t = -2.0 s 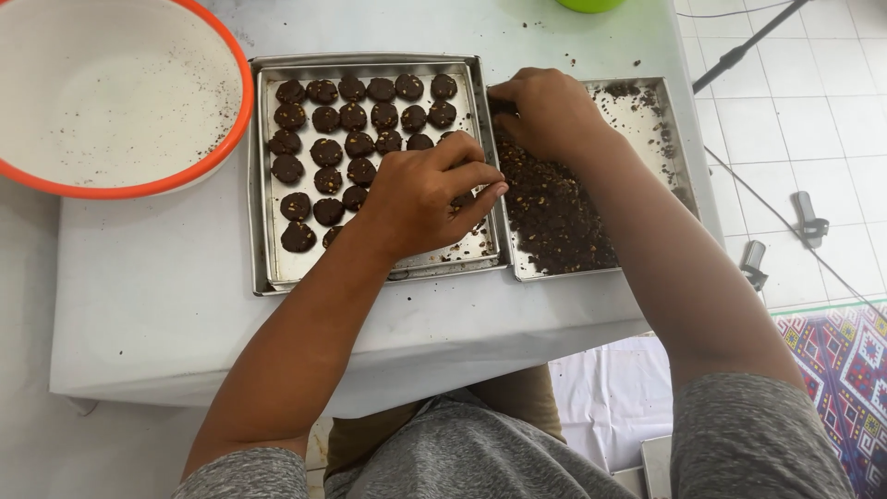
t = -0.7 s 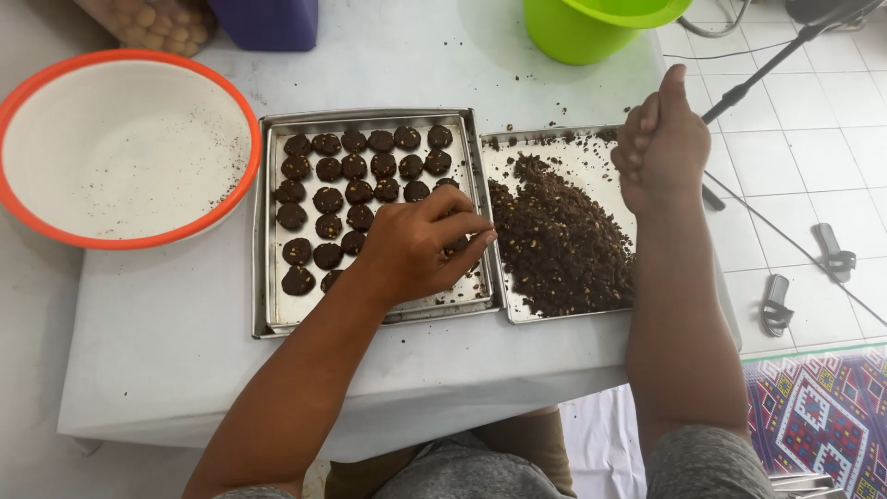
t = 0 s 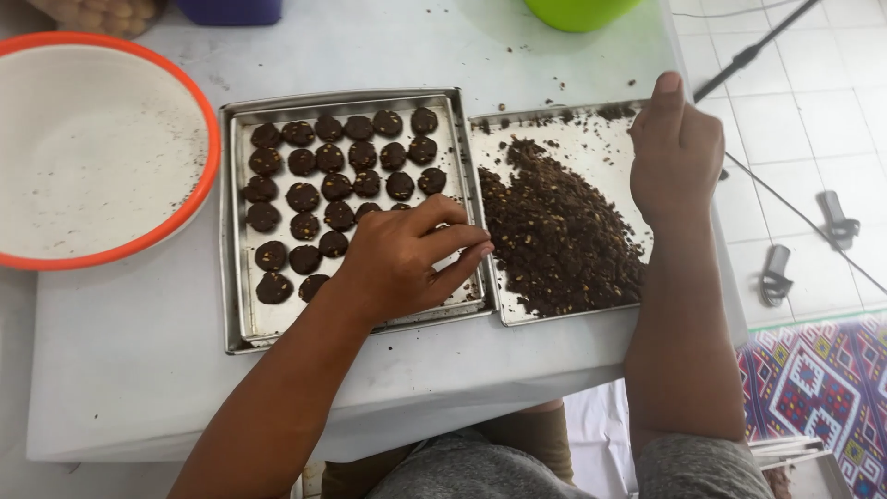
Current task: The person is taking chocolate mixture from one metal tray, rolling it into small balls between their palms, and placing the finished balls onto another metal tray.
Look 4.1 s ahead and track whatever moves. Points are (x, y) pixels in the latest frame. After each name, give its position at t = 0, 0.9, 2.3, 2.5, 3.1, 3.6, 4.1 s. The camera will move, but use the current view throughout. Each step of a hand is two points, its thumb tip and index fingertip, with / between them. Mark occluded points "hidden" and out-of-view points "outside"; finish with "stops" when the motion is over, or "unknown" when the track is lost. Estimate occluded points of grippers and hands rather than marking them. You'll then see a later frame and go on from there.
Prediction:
left hand: (482, 243)/(479, 246) (482, 247)/(481, 245) (469, 237)/(469, 238) (459, 231)/(457, 227) (348, 114)/(451, 81) (289, 126)/(368, 148) (293, 145)/(369, 216)
right hand: (679, 79)/(637, 163) (671, 86)/(644, 140) (661, 105)/(638, 145) (636, 163)/(637, 145) (438, 181)/(434, 140) (359, 287)/(340, 175) (464, 272)/(410, 203)

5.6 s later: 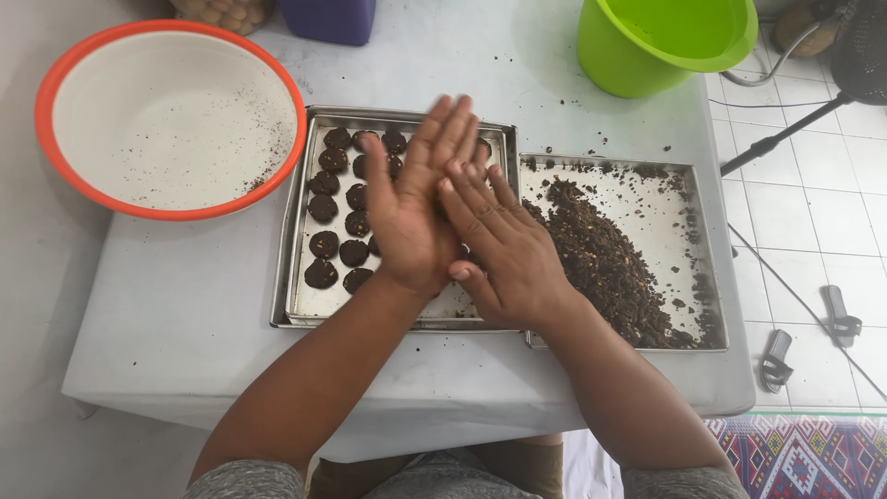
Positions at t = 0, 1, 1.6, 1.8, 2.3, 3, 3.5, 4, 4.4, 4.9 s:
chocolate dough ball: hidden (412, 210) (434, 210) (441, 210) hidden hidden (459, 228) (456, 237) (459, 242) (455, 233)
left hand: (364, 144)/(451, 97) (319, 149)/(385, 76) (344, 151)/(434, 91) (407, 132)/(456, 105) (418, 143)/(462, 142) (393, 139)/(454, 157) (395, 152)/(470, 157) (385, 160)/(510, 175) (372, 169)/(510, 131) (351, 167)/(486, 107)
right hand: (455, 267)/(444, 187) (436, 315)/(418, 221) (425, 317)/(415, 221) (451, 261)/(447, 189) (501, 244)/(552, 158) (473, 245)/(501, 159) (470, 230)/(441, 195) (465, 239)/(460, 231) (461, 242)/(465, 218) (463, 233)/(455, 208)

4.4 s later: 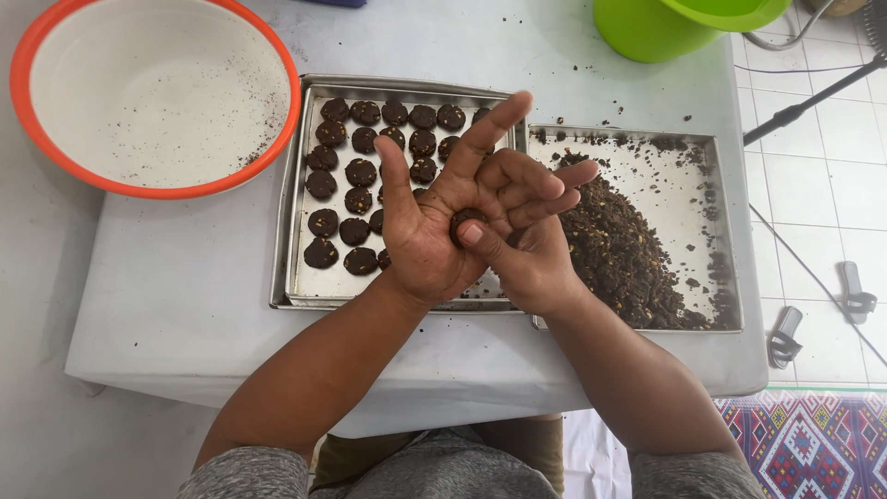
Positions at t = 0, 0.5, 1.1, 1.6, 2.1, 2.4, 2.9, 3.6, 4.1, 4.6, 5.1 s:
chocolate dough ball: (467, 226) (462, 215) (445, 198) (476, 183) (460, 189) (439, 179) (439, 182) (478, 191) (462, 275) stops
left hand: (373, 147)/(523, 103) (349, 145)/(497, 76) (329, 159)/(403, 57) (360, 141)/(457, 69) (348, 133)/(459, 72) (327, 130)/(434, 56) (384, 121)/(474, 83) (357, 139)/(489, 91) (308, 130)/(413, 81) (321, 132)/(427, 96) (322, 137)/(428, 106)
right hand: (469, 225)/(473, 199) (471, 215)/(462, 188) (445, 240)/(458, 200) (489, 199)/(491, 173) (491, 200)/(494, 170) (444, 251)/(448, 177) (435, 275)/(438, 190) (480, 211)/(498, 184) (470, 274)/(477, 255) (501, 254)/(499, 251) (500, 274)/(500, 265)

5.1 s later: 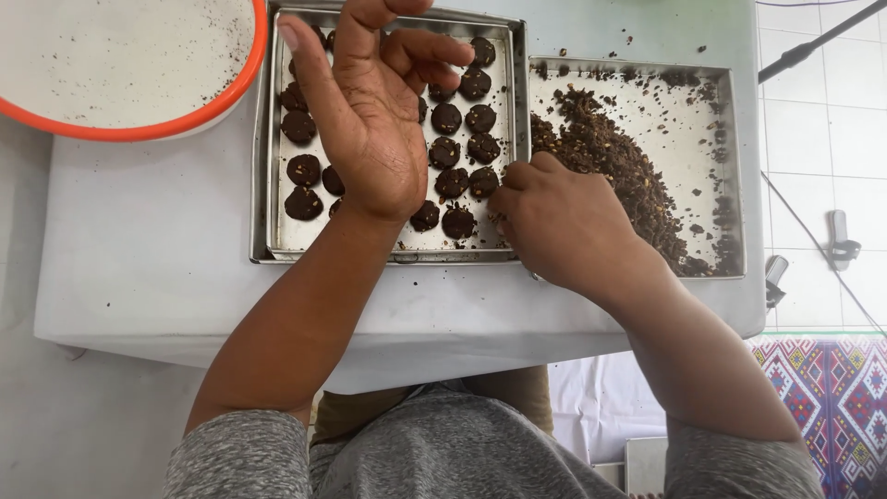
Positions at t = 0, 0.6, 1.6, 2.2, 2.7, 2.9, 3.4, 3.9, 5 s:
left hand: (291, 44)/(419, 8) (296, 37)/(435, 28) (305, 31)/(422, 30) (310, 36)/(422, 31) (315, 34)/(424, 31) (317, 35)/(426, 32) (317, 35)/(427, 34) (318, 34)/(427, 40) (316, 40)/(426, 49)
right hand: (500, 221)/(499, 211) (488, 219)/(508, 224) (507, 224)/(465, 211) (507, 223)/(475, 223) (479, 230)/(481, 222) (479, 223)/(477, 216) (476, 233)/(476, 214) (478, 232)/(477, 217) (469, 231)/(462, 204)

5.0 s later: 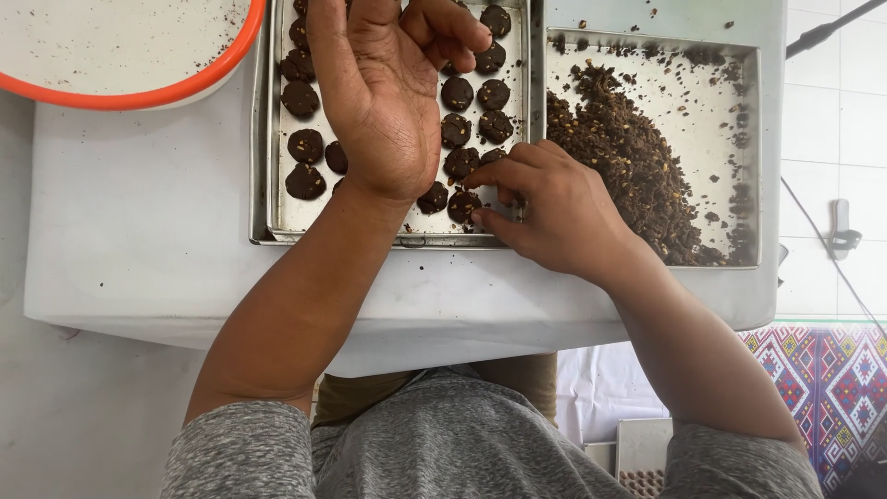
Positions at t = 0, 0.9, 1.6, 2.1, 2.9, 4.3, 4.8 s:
left hand: outside/(447, 9) (338, 1)/(458, 31) (330, 0)/(452, 26) (331, 2)/(451, 30) outside outside/(477, 0) (331, 8)/(485, 14)
right hand: (478, 214)/(471, 186) (464, 212)/(490, 202) (466, 198)/(495, 193) (460, 202)/(492, 200) (528, 164)/(501, 153) (714, 193)/(697, 193) (704, 253)/(706, 221)

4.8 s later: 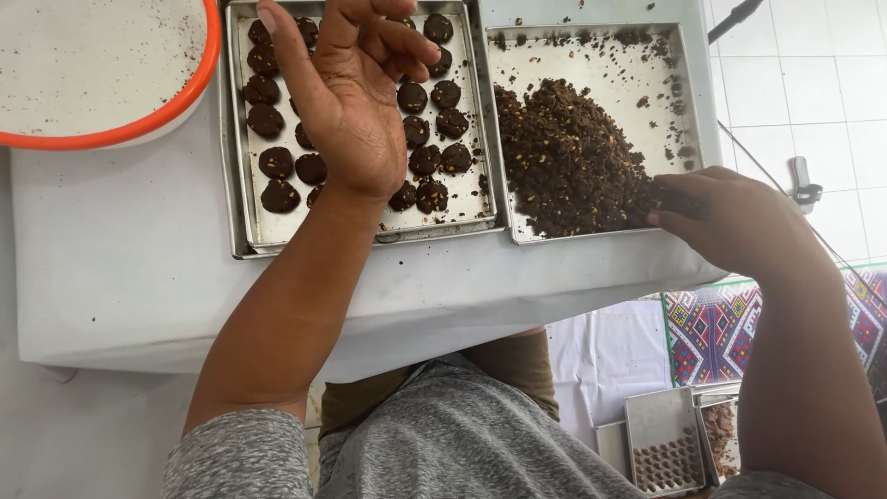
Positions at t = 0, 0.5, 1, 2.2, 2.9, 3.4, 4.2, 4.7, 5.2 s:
chocolate dough lump: hidden hidden hidden hidden hidden hidden (612, 44) (608, 53) (604, 61)
left hand: (269, 28)/(406, 18) (269, 25)/(404, 19) (268, 21)/(414, 12) (329, 17)/(421, 18) (324, 20)/(439, 40) (343, 24)/(461, 48) (480, 111)/(538, 120) (488, 100)/(529, 116) (461, 87)/(519, 114)
right hand: (656, 213)/(655, 185) (655, 210)/(649, 201) (671, 205)/(657, 205) outside/(700, 48) outside/(682, 18) outside/(620, 45) (590, 40)/(585, 38) outside/(659, 35) (593, 66)/(587, 57)

